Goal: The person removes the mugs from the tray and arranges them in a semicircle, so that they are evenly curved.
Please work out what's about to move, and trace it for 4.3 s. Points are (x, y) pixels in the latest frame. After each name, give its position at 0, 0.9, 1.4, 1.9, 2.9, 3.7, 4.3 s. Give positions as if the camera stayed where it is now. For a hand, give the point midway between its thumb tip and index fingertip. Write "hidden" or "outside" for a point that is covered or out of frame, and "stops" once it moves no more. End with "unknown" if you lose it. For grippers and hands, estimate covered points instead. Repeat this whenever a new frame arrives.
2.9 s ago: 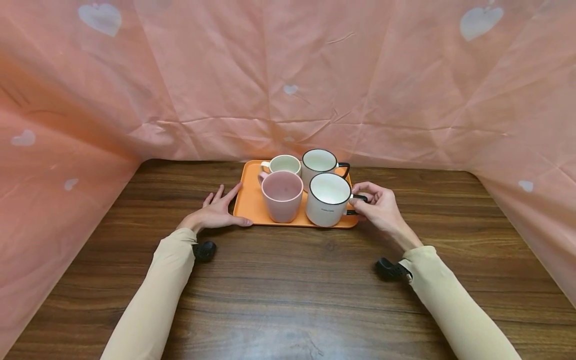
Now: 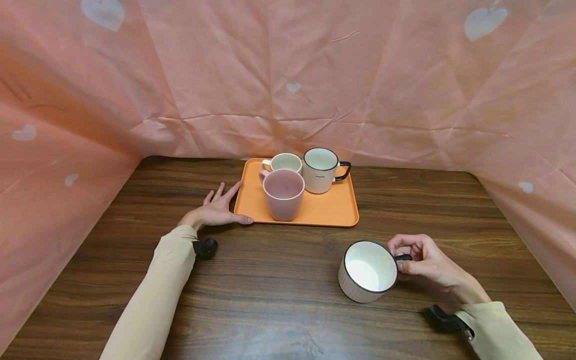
right hand: (399, 263) (395, 269) (396, 271) (398, 270) (400, 252) (389, 208) (379, 188)

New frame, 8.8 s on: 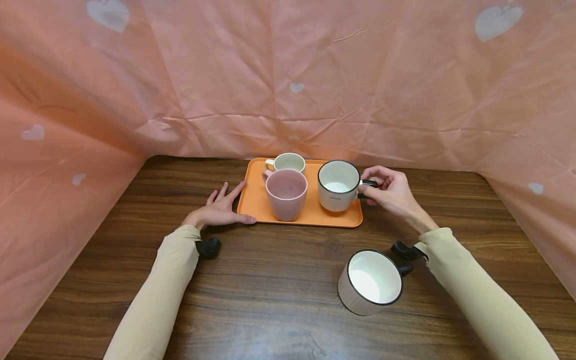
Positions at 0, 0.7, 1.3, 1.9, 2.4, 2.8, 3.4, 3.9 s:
white ribbed mug with black rim and handle: (338, 186) (338, 207) (336, 231) (336, 242) stops
right hand: (366, 185) (369, 203) (364, 221) (361, 227) (359, 229) (360, 229) (361, 221) (371, 206)

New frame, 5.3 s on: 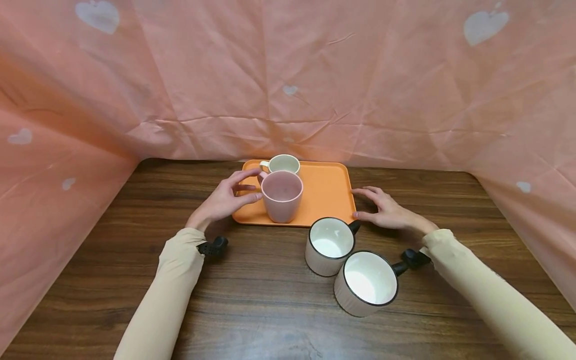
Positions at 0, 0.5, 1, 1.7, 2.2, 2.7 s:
left hand: (266, 184) (268, 183) (264, 190) (274, 191) stops

